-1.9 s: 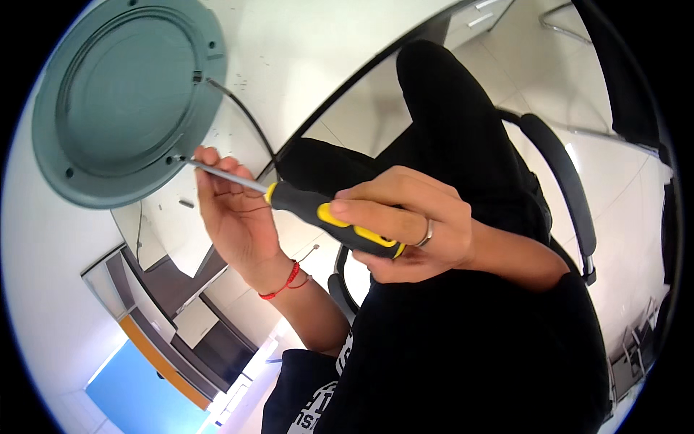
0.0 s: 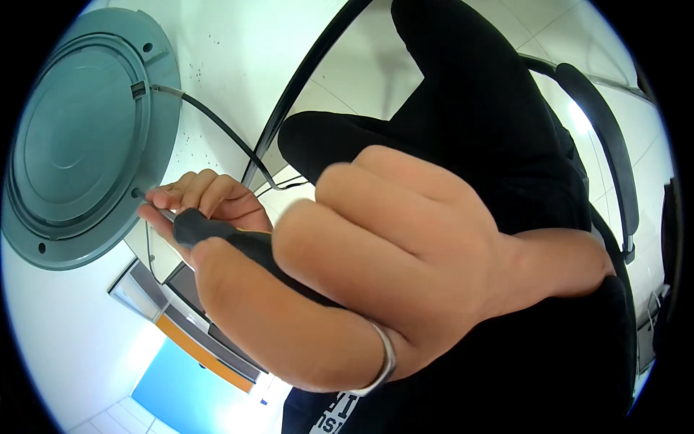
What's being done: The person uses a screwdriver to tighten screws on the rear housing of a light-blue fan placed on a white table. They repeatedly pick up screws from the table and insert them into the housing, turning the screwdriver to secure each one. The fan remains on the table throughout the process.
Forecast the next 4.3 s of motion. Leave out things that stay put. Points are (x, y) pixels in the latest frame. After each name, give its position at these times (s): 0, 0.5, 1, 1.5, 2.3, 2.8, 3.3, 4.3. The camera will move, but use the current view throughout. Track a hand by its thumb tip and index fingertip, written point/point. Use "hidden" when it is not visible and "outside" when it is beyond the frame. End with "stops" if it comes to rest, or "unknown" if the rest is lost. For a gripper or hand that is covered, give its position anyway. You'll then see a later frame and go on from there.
black and yellow screwdriver: (197, 228) (195, 232) (178, 240) (198, 254) (195, 256) (193, 257) (222, 228) (244, 201)
left hand: (139, 206)/(147, 190) (135, 219)/(136, 195) (131, 218)/(132, 192) (129, 220)/(128, 194) (130, 219)/(128, 192) (167, 224)/(167, 203) (198, 192)/(197, 171) (145, 205)/(127, 204)
right hand: (247, 281)/(222, 237) (276, 299)/(244, 246) (264, 279)/(222, 245) (257, 303)/(198, 260) (255, 318)/(218, 254) (276, 298)/(210, 259) (307, 265)/(231, 214) (311, 250)/(289, 189)

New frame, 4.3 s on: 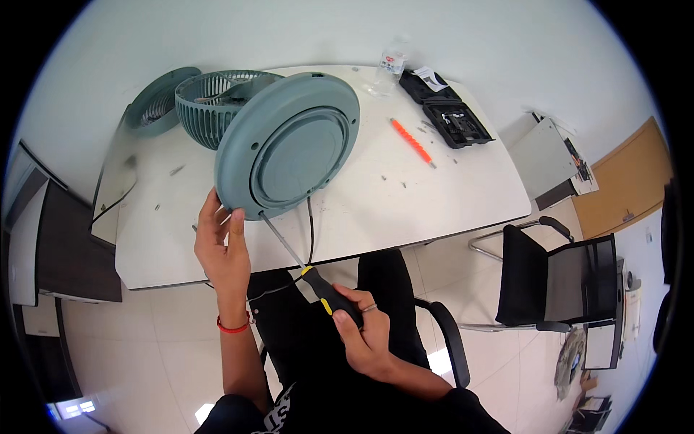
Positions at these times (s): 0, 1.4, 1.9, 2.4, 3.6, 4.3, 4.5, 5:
black and yellow screwdriver: (312, 277) (482, 279) (476, 282) (475, 277) (471, 265) (480, 276) (462, 271) (410, 291)
small silver screw: hidden hidden hidden hidden hidden (449, 189) (384, 230) (303, 287)
left hand: (239, 211)/(219, 188) (404, 125)/(410, 124) (395, 124)/(403, 124) (398, 124)/(409, 125) (420, 147)/(421, 144) (445, 185)/(443, 183) (385, 231)/(387, 228) (299, 282)/(299, 285)
right hand: (336, 313)/(338, 287) (496, 295)/(487, 286) (488, 292)/(482, 284) (488, 287)/(481, 281) (486, 280)/(478, 271) (496, 291)/(487, 281) (491, 282)/(476, 272) (458, 283)/(437, 278)

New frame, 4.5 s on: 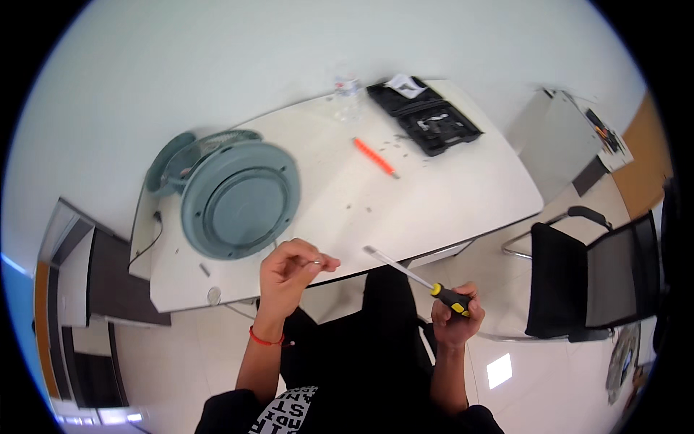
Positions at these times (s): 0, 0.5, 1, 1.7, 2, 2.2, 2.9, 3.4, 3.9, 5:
black and yellow screwdriver: (440, 292) (364, 315) (362, 316) (360, 317) (362, 318) (356, 321) (336, 332) (324, 323) (343, 310) (330, 272)
small silver screw: (318, 261) (249, 310) (250, 312) (243, 315) (240, 319) (239, 320) (239, 329) (227, 293) (288, 244) hidden
left hand: (320, 262)/(320, 260) (246, 306)/(247, 308) (246, 307)/(247, 311) (245, 316)/(228, 309) (246, 320)/(228, 317) (243, 324)/(228, 319) (238, 333)/(232, 327) (224, 296)/(231, 293) (283, 248)/(291, 243) (280, 230)/(289, 225)
right hand: (476, 302)/(457, 291) (413, 308)/(393, 303) (407, 306)/(386, 306) (401, 302)/(379, 306) (402, 304)/(380, 306) (397, 309)/(378, 310) (373, 332)/(359, 322) (351, 341)/(348, 315) (354, 341)/(363, 318) (330, 304)/(339, 289)

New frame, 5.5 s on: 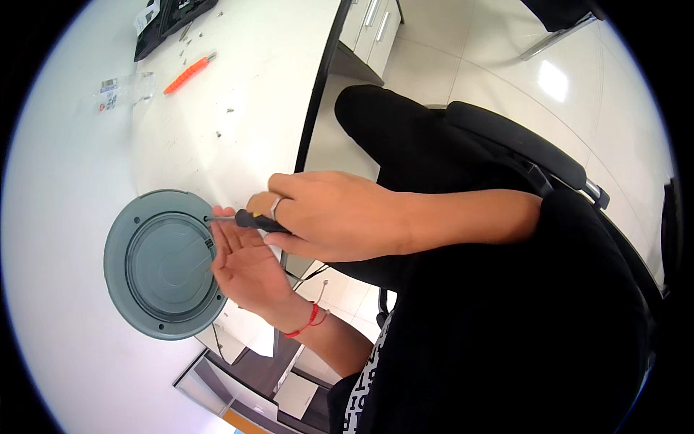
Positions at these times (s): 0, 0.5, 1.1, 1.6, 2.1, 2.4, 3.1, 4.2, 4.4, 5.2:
left hand: (218, 247)/(217, 215) (231, 226)/(234, 202) (219, 232)/(231, 216) (227, 222)/(233, 203) (235, 219)/(244, 200) (232, 222)/(246, 202) (232, 216)/(250, 212) (231, 223)/(242, 201) (236, 219)/(248, 198) (232, 225)/(240, 210)
right hand: (278, 240)/(269, 209) (273, 234)/(283, 213) (270, 240)/(251, 205) (265, 242)/(252, 203) (273, 226)/(254, 190) (265, 225)/(247, 185) (277, 230)/(279, 204) (283, 228)/(271, 190) (277, 235)/(265, 196) (280, 234)/(269, 202)

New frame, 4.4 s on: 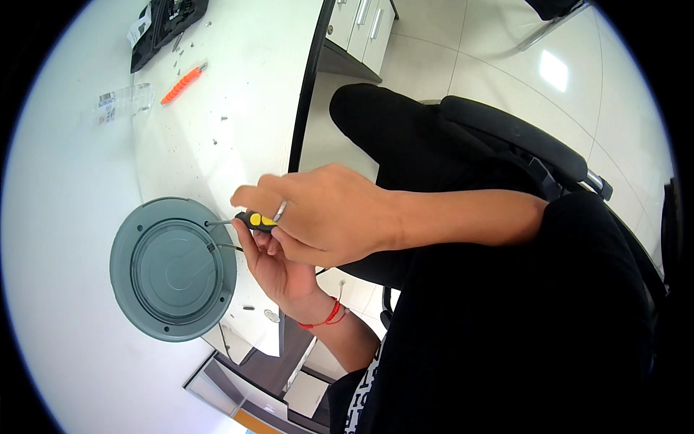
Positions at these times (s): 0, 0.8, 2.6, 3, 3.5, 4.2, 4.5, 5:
black and yellow screwdriver: (245, 219) (241, 222) (248, 223) (248, 217) (253, 212) (308, 213) (311, 210) (286, 200)
left hand: (236, 223)/(246, 203) (233, 229)/(240, 215) (241, 238)/(238, 206) (261, 241)/(232, 225) (243, 242)/(240, 209) (282, 248)/(271, 224) (286, 247)/(274, 219) (262, 233)/(266, 208)
right hand: (273, 238)/(261, 201) (276, 237)/(264, 206) (280, 244)/(283, 224) (284, 239)/(287, 229) (282, 237)/(278, 219) (352, 250)/(343, 218) (351, 241)/(341, 220) (323, 223)/(312, 202)

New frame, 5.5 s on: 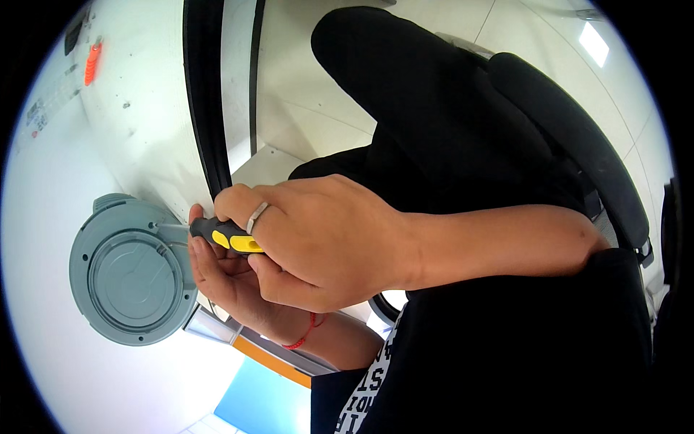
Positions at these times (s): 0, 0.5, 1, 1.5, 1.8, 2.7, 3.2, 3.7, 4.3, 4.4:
black and yellow screwdriver: (204, 229) (199, 228) (188, 232) (179, 237) (181, 255) (177, 250) (172, 261) (171, 250) (169, 235) (170, 237)
left hand: (191, 253)/(205, 212) (184, 248)/(199, 207) (184, 265)/(192, 222) (193, 277)/(177, 234) (185, 277)/(166, 233) (183, 284)/(166, 241) (191, 286)/(183, 239) (177, 270)/(172, 231) (108, 374)/(98, 369) (101, 360)/(92, 349)
right hand: (257, 252)/(257, 225) (258, 254)/(244, 216) (228, 258)/(234, 232) (219, 268)/(205, 226) (215, 294)/(194, 257) (227, 278)/(212, 238) (210, 286)/(190, 234) (198, 285)/(182, 229) (217, 255)/(183, 208) (222, 255)/(188, 217)

